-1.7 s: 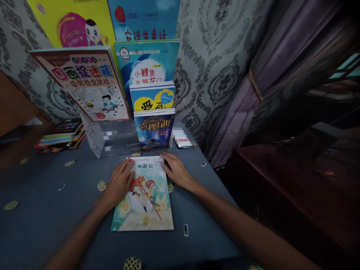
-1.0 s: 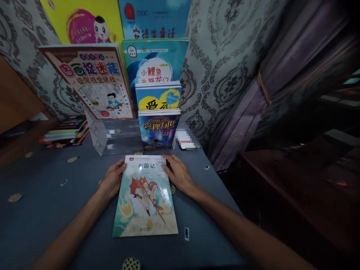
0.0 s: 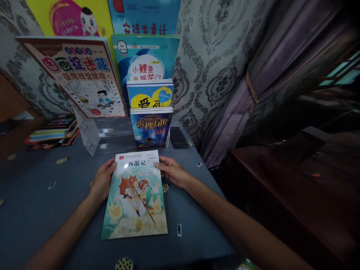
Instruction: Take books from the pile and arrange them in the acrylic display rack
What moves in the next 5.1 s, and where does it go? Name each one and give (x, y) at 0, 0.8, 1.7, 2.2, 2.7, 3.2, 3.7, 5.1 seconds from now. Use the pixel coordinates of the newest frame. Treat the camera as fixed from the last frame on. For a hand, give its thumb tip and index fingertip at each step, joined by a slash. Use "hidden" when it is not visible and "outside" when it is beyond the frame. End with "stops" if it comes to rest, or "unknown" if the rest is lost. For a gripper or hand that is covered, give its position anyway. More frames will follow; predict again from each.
white and green Journey to the West book: (136, 192) (138, 192) (122, 199) (120, 196) stops
left hand: (121, 162)/(120, 159) (136, 173)/(141, 164) (153, 190)/(149, 170) (148, 187)/(151, 172) (153, 178)/(150, 176) stops
right hand: (154, 165)/(149, 162) (152, 165)/(151, 164) (154, 165)/(152, 168) (153, 167)/(150, 168) (157, 161)/(152, 161) stops

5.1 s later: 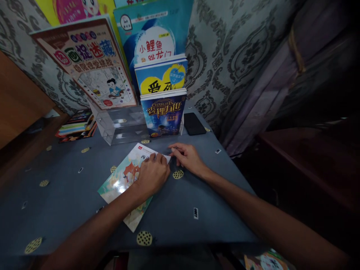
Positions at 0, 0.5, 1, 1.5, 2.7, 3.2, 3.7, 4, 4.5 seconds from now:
left hand: (167, 163)/(163, 162) (166, 162)/(162, 163) (167, 163)/(163, 164) (163, 171)/(162, 162) (159, 211)/(159, 188) (156, 206)/(157, 192) (154, 203)/(158, 192) (154, 204)/(157, 195) (136, 182)/(143, 171)
right hand: (170, 149)/(165, 149) (172, 149)/(167, 148) (174, 146)/(167, 144) (169, 155)/(164, 152) (155, 157)/(150, 151) (156, 173)/(150, 171) (161, 183)/(155, 185) (159, 195)/(153, 194) (150, 185)/(145, 173)

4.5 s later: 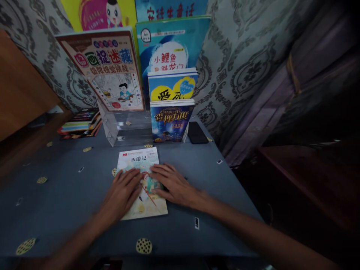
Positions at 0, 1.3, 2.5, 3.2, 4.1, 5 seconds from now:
white and green Journey to the West book: (140, 181) (143, 180) (138, 172) (137, 167) (133, 166) (128, 157)
left hand: (138, 186)/(145, 175) (131, 152)/(131, 151) (124, 147)/(126, 144) (118, 143)/(122, 141) (110, 161)/(120, 145) (101, 154)/(110, 135)
right hand: (152, 190)/(147, 177) (154, 158)/(159, 144) (149, 186)/(138, 174) (151, 169)/(145, 166) (148, 167)/(140, 159) (144, 154)/(138, 142)

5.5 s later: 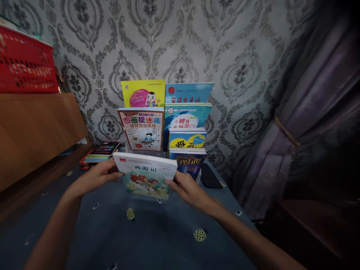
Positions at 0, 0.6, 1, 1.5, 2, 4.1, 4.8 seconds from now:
white and green Journey to the West book: (146, 181) (139, 127) (141, 129) (142, 127) (144, 131) hidden (144, 131)
left hand: (121, 172)/(127, 157) (116, 125)/(115, 120) (122, 128)/(123, 123) (124, 125)/(126, 119) unknown
right hand: (164, 180)/(156, 174) (161, 125)/(158, 125) (161, 127)/(156, 123) (161, 124)/(159, 119) (167, 121)/(164, 108) (155, 173)/(150, 164) (150, 208)/(146, 208)

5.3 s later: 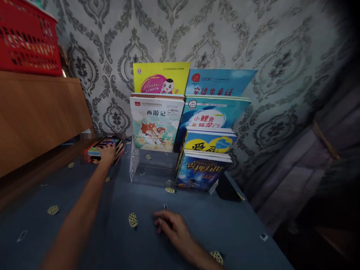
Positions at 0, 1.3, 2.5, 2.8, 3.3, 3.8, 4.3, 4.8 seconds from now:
black book with red trim: (107, 145) (101, 189) (187, 267) (190, 265) (188, 260) (189, 258) (188, 262) (184, 240)
left hand: (114, 149)/(114, 147) (128, 189)/(121, 195) (184, 228)/(184, 222) (154, 207)/(162, 206) (161, 211)/(168, 210) (180, 241)/(188, 235) outside outside
right hand: (157, 218)/(151, 217) (154, 219)/(150, 218) (190, 218)/(181, 209) (181, 234)/(170, 227) (177, 240)/(172, 218) (198, 224)/(187, 215) (195, 226)/(187, 213) (207, 221)/(207, 224)

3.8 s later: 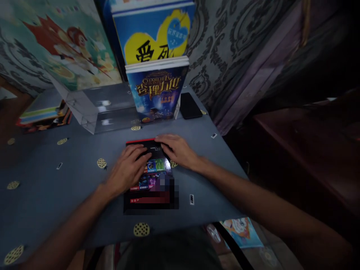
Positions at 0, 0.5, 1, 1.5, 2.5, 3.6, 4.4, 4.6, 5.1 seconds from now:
black book with red trim: (148, 170) (150, 172) (146, 161) (144, 157) (147, 156) (142, 150) (142, 156) stops
left hand: (145, 162)/(152, 155) (165, 212)/(178, 201) (121, 190)/(137, 188) (109, 160)/(113, 148) (139, 182)/(133, 158) (123, 171)/(122, 171) (165, 155)/(159, 152) (167, 156)/(163, 149) (168, 155)/(163, 148)
right hand: (162, 145)/(152, 142) (159, 147)/(152, 141) (169, 140)/(171, 143) (122, 191)/(115, 188) (160, 143)/(152, 138) (171, 132)/(160, 144) (172, 135)/(164, 144) (185, 134)/(176, 142) (182, 137)/(177, 147)

